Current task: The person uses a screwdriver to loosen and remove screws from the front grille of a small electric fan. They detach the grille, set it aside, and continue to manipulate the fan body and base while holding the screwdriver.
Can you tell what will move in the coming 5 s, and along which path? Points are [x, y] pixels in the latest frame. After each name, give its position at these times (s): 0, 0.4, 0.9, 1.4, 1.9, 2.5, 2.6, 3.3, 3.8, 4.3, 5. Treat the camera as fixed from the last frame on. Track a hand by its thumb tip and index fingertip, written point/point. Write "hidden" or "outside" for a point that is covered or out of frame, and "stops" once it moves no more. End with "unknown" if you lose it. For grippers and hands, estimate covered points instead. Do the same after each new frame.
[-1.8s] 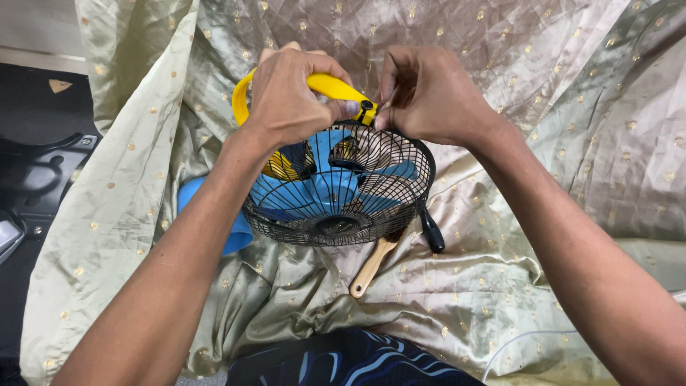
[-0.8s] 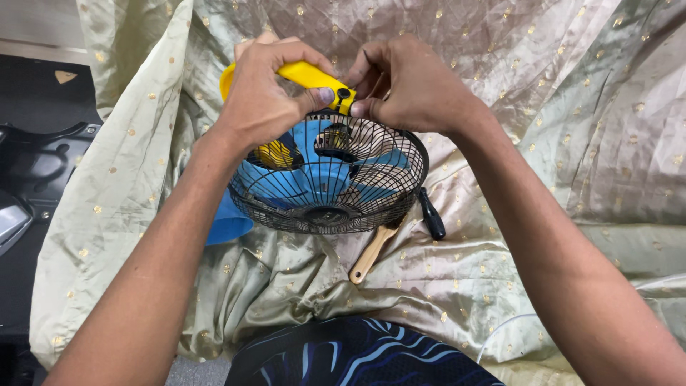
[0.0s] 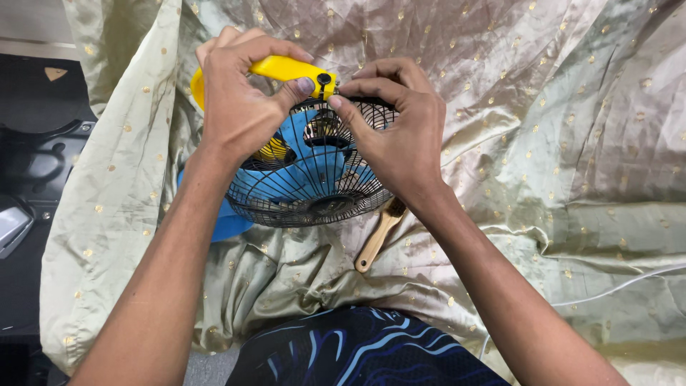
small electric fan with black grille and yellow handle: [314, 159] [317, 160] [315, 161] [305, 163] [314, 159] [306, 165] [302, 164] [301, 162] [298, 164] [302, 162] [304, 160]
left hand: [310, 93]/[304, 64] [310, 95]/[302, 67] [310, 97]/[304, 69] [311, 86]/[255, 19] [303, 72]/[226, 32] [262, 80]/[188, 79] [258, 81]/[186, 80] [252, 99]/[207, 91] [257, 93]/[235, 85] [280, 104]/[252, 72] [280, 101]/[254, 72]
right hand: [338, 104]/[346, 86] [335, 105]/[348, 94] [342, 104]/[346, 93] [346, 101]/[352, 92] [345, 73]/[347, 57] [288, 81]/[289, 56] [282, 82]/[288, 56] [283, 82]/[291, 71] [285, 86]/[301, 66] [294, 81]/[314, 60] [290, 82]/[292, 63]

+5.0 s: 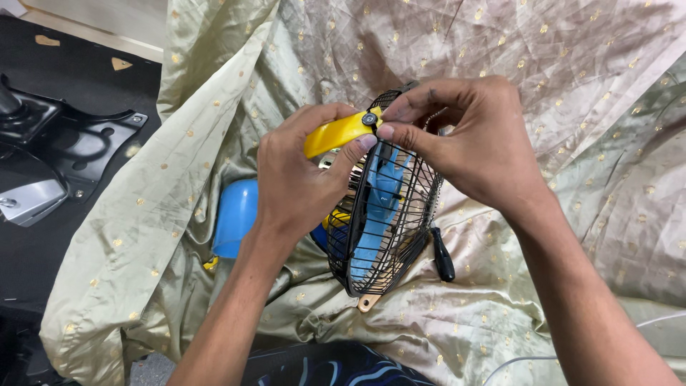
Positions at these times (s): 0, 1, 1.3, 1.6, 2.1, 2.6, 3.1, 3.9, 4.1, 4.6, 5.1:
black-handled screwdriver: [441, 250] [441, 250] [441, 250] [441, 250] [441, 250] [441, 250] [441, 250] [441, 250] [441, 243] [466, 213] [561, 155]
left hand: [368, 141]/[352, 113] [358, 134]/[350, 111] [363, 137]/[355, 114] [368, 138]/[360, 113] [375, 135]/[359, 111] [397, 138]/[359, 89] [421, 150]/[367, 102] [393, 136]/[385, 99] [387, 133]/[382, 104] [386, 131]/[383, 102] [375, 132]/[368, 104]
right hand: [382, 128]/[387, 113] [395, 124]/[435, 78] [404, 114]/[414, 63] [397, 114]/[401, 58] [406, 119]/[365, 97] [411, 128]/[400, 113] [420, 137]/[410, 117] [452, 183]/[457, 177] [430, 259]/[452, 242] [488, 218]/[473, 237] [568, 170]/[565, 161]

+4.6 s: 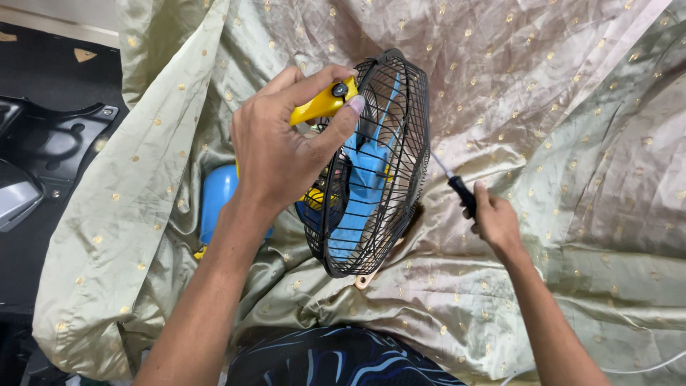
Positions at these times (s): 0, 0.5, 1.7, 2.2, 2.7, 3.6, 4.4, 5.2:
small electric fan with black grille and yellow handle: [356, 172] [353, 176] [348, 178] [352, 188] [353, 187] [355, 190] [360, 199] [381, 215]
black-handled screwdriver: [458, 186] [557, 117] [449, 204] [496, 143] [510, 121] [524, 127] [545, 148] [596, 210]
left hand: [356, 105]/[349, 73] [344, 107]/[334, 77] [349, 113]/[342, 80] [359, 124]/[351, 90] [363, 122]/[354, 87] [380, 131]/[380, 100] [409, 146]/[397, 111] [418, 173]/[417, 136]
right hand: [481, 189]/[467, 210] [556, 131]/[554, 122] [471, 229]/[457, 204] [519, 144]/[519, 119] [523, 124]/[522, 99] [546, 139]/[542, 127] [563, 165]/[547, 140] [568, 205]/[564, 171]

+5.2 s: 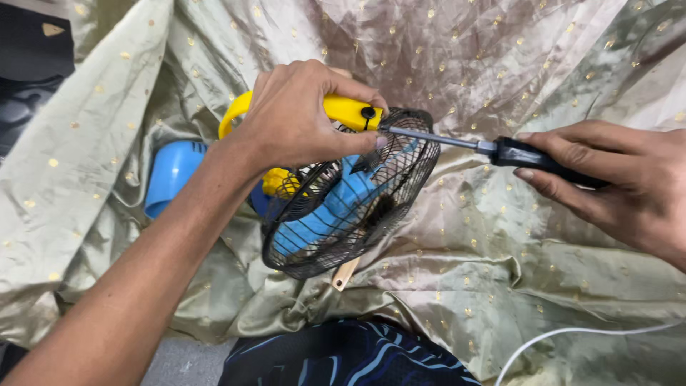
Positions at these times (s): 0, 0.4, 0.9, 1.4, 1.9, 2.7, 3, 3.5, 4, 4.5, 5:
black-handled screwdriver: [504, 152] [484, 162] [495, 158] [494, 178] [498, 155] [487, 186] [496, 166] [492, 189] [501, 169] [492, 186] [493, 184]
left hand: [375, 146]/[375, 110] [372, 128]/[377, 94] [380, 140]/[380, 99] [379, 139]/[384, 106] [385, 148]/[380, 117] [381, 155]/[375, 120] [388, 150]/[381, 118] [381, 144]/[376, 109] [390, 154]/[380, 125] [385, 153]/[378, 124] [389, 165]/[381, 132]
right hand: [529, 175]/[524, 141] [510, 176]/[506, 181] [516, 183]/[520, 150] [534, 176]/[514, 208] [521, 177]/[524, 148] [516, 224]/[498, 198] [513, 192]/[515, 154] [512, 183]/[484, 217] [518, 195]/[516, 152] [522, 191]/[512, 208] [519, 221]/[517, 186]

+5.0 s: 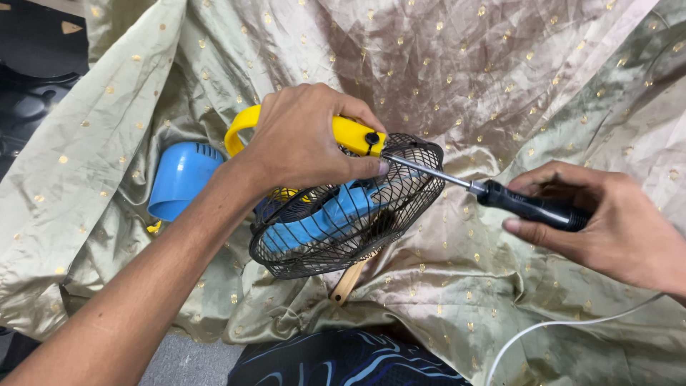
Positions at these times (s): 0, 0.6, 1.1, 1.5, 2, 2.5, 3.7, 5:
black-handled screwdriver: [490, 194] [487, 200] [478, 210] [502, 195] [497, 200] [503, 188] [502, 201] [496, 215]
right hand: [514, 233]/[514, 198] [520, 227]/[509, 203] [502, 250]/[502, 220] [534, 221]/[528, 179] [529, 225]/[521, 185] [536, 208]/[529, 172] [537, 219]/[529, 201] [533, 209]/[508, 243]

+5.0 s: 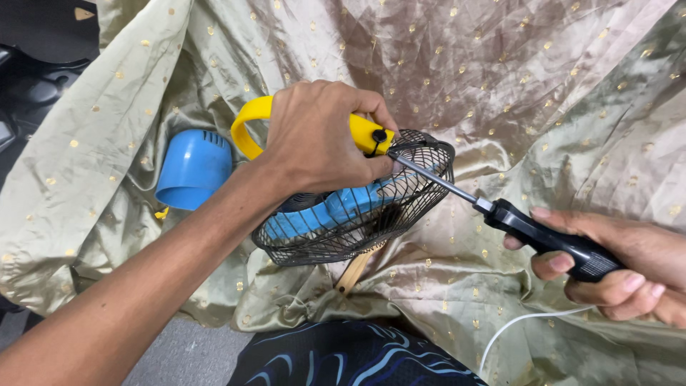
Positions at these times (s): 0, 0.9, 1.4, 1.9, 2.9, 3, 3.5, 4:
black-handled screwdriver: [504, 217] [498, 209] [507, 194] [496, 208] [502, 187] [499, 188] [492, 193] [494, 187]
left hand: [390, 164]/[387, 136] [380, 149]/[385, 127] [386, 158]/[386, 130] [384, 159]/[386, 131] [395, 158]/[383, 134] stops
right hand: [542, 211]/[515, 245] [544, 214]/[536, 246] [534, 235]/[549, 196] [527, 217]/[515, 236] [528, 213]/[523, 187] [524, 214]/[521, 189] [515, 219]/[514, 195] [517, 215]/[517, 189]

